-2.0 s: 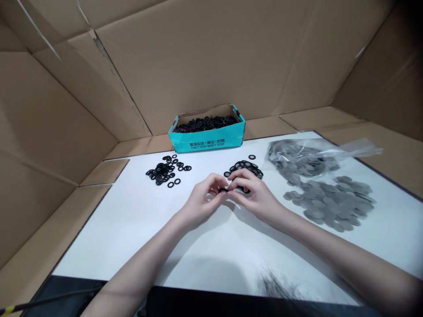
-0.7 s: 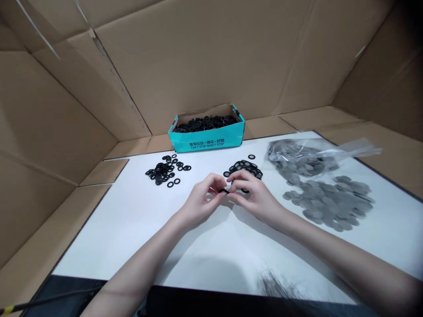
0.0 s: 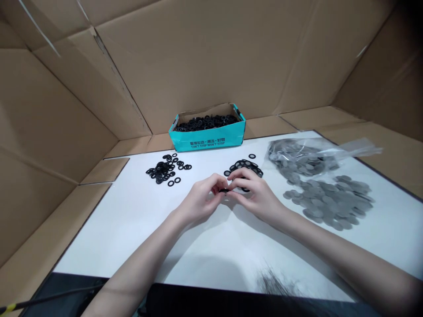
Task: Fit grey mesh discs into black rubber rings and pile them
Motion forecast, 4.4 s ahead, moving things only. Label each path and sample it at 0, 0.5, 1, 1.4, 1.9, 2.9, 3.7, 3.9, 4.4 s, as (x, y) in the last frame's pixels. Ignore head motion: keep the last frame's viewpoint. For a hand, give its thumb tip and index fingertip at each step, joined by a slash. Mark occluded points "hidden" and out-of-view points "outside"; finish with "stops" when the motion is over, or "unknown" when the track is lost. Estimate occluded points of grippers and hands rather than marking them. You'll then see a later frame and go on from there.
black rubber ring: (224, 190) (224, 193) (224, 190) (227, 191) (227, 192) (249, 166) hidden hidden hidden
grey mesh disc: (225, 188) (225, 191) (225, 190) (227, 191) (227, 192) (249, 166) hidden hidden hidden
left hand: (223, 194)/(226, 191) (222, 196)/(226, 195) (232, 198)/(226, 181) (231, 197)/(228, 183) (230, 196)/(234, 187) (170, 169)/(171, 163) (166, 169)/(168, 165) stops
right hand: (229, 191)/(229, 194) (229, 192)/(233, 198) (225, 189)/(226, 196) (225, 190)/(230, 197) (223, 192)/(225, 197) (249, 167)/(248, 167) (302, 167)/(293, 168) (304, 177)/(300, 178) (294, 176)/(295, 179)

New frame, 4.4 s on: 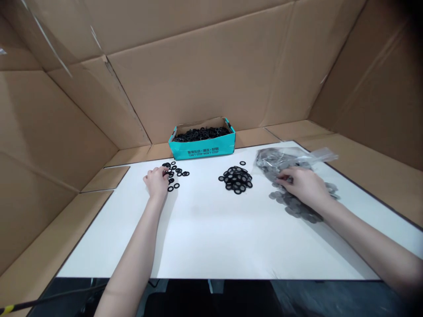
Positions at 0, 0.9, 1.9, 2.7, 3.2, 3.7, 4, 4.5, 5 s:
black rubber ring: (166, 173) (199, 178) (222, 190) (220, 193) stops
grey mesh disc: (278, 180) (266, 170) (223, 188) (222, 190) stops
left hand: (165, 175)/(168, 171) (199, 178)/(200, 175) (224, 193)/(219, 189) (218, 194)/(220, 192) (215, 197)/(219, 197) (217, 198)/(219, 196) (220, 194)/(219, 192) (219, 197)/(219, 193) (221, 198)/(220, 196)
right hand: (279, 180)/(280, 182) (265, 174)/(267, 176) (224, 189)/(226, 194) (224, 194)/(227, 199) (223, 195)/(227, 200) (225, 194)/(224, 198) (224, 195)/(228, 200) stops

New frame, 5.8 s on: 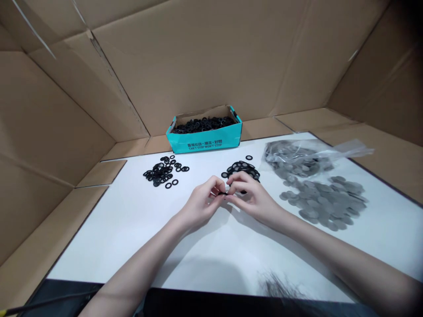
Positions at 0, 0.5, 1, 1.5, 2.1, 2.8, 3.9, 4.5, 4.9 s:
black rubber ring: (223, 194) (221, 196) (222, 195) (224, 195) (226, 196) (228, 193) (245, 171) (249, 167) hidden
grey mesh disc: (226, 188) (223, 194) (223, 194) (224, 195) (226, 196) (228, 193) (245, 171) (249, 167) hidden
left hand: (224, 197)/(223, 194) (221, 201)/(223, 196) (225, 198)/(223, 196) (234, 205)/(227, 187) (234, 205)/(232, 189) (231, 203)/(236, 188) (189, 170)/(194, 164) (167, 173)/(168, 167) (161, 176)/(166, 166)
right hand: (227, 195)/(233, 201) (226, 196)/(227, 198) (227, 196)/(232, 202) (226, 193)/(228, 200) (223, 196)/(225, 200) (223, 194)/(223, 195) (245, 173)/(243, 174) (251, 167)/(247, 168) (250, 165)/(247, 166)

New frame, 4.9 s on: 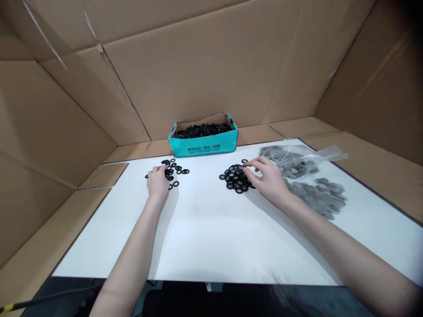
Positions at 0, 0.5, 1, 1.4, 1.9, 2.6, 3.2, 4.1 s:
black rubber ring: hidden hidden (159, 171) (156, 167) (162, 166) (177, 167) (218, 188) (222, 195)
grey mesh disc: hidden hidden hidden (293, 180) (293, 170) (282, 173) (220, 183) (224, 190)
left hand: (162, 178)/(167, 168) (160, 177)/(162, 170) (157, 174)/(161, 170) (155, 171)/(159, 166) (161, 167)/(164, 164) (178, 167)/(178, 164) (220, 190)/(218, 183) (223, 192)/(222, 187)
right hand: (245, 168)/(243, 169) (284, 169)/(281, 166) (287, 184)/(286, 184) (291, 180)/(293, 184) (295, 174)/(295, 176) (280, 173)/(285, 177) (221, 183)/(223, 187) (224, 191)/(229, 198)

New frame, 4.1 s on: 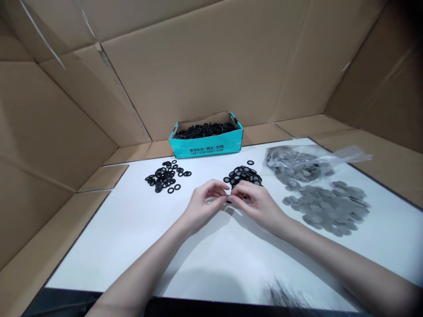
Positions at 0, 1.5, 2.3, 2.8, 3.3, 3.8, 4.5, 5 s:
left hand: (228, 197)/(227, 192) (224, 203)/(228, 201) (224, 205)/(230, 205) (227, 194)/(224, 182) (228, 198)/(226, 188) (225, 206)/(226, 200) (226, 200)/(225, 196) (226, 204)/(226, 200)

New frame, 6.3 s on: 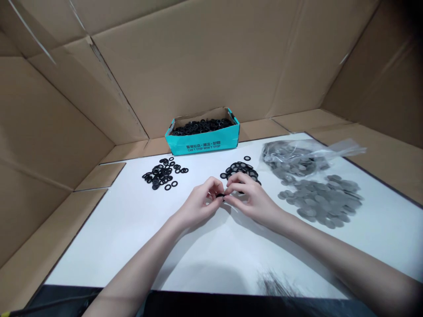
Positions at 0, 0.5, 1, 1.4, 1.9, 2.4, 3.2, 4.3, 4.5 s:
black rubber ring: (221, 195) (220, 200) (223, 192) (225, 195) (225, 196) (226, 195) (243, 169) hidden hidden
grey mesh disc: (221, 194) (221, 198) (223, 192) (225, 195) (225, 196) (226, 195) (243, 169) hidden hidden
left hand: (222, 198)/(222, 195) (220, 203)/(223, 200) (225, 199)/(224, 185) (228, 199)/(229, 190) (229, 201)/(232, 190) (220, 197)/(237, 189) (166, 173)/(170, 170) (166, 172)/(167, 166) (168, 168)/(167, 163)
right hand: (226, 195)/(228, 199) (226, 199)/(228, 203) (226, 185)/(226, 194) (221, 195)/(227, 199) (221, 197)/(221, 199) (223, 194)/(224, 198) (244, 170)/(242, 169) (285, 178)/(286, 176) (287, 176)/(288, 177)

